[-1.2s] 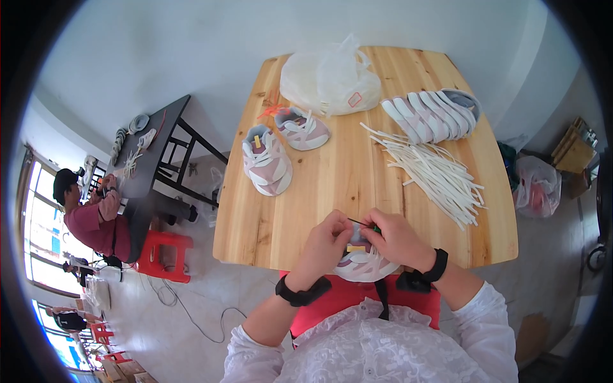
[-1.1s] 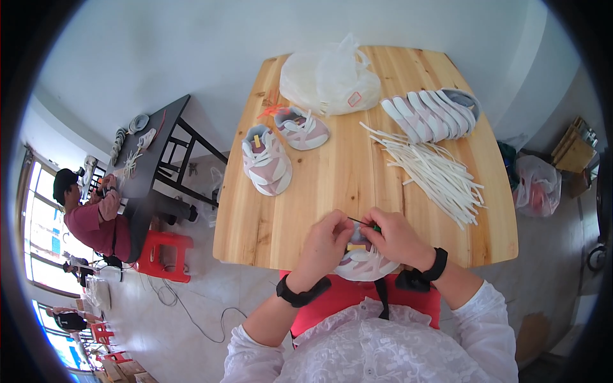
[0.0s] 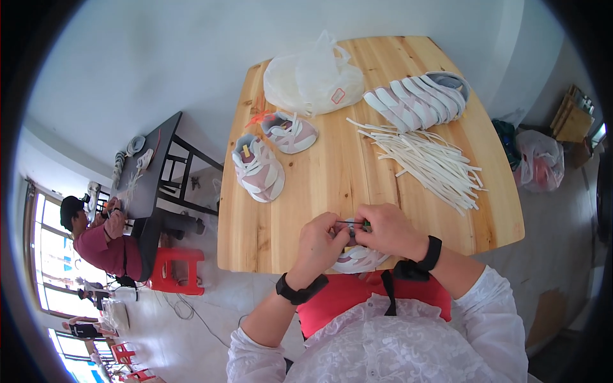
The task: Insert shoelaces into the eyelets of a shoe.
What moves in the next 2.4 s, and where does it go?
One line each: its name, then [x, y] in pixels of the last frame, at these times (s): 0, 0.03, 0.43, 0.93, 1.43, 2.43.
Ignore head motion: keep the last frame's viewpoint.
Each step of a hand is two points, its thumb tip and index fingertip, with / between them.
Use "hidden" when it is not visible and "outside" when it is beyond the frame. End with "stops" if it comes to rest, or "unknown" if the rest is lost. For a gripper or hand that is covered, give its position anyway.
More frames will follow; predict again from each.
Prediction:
white and pink shoe upper: [358, 251] [358, 251] [359, 250] [361, 249] [359, 252] [348, 225]
green-handled lacing awl: [360, 223] [360, 223] [359, 223] [374, 212] [364, 221] [386, 203]
left hand: [344, 231]/[342, 227] [344, 231]/[342, 228] [347, 234]/[343, 229] [345, 232]/[348, 223] [344, 232]/[346, 221] [328, 234]/[327, 218]
right hand: [358, 232]/[363, 225] [358, 231]/[362, 223] [356, 230]/[356, 218] [365, 226]/[360, 218] [365, 234]/[366, 225] [374, 215]/[362, 206]

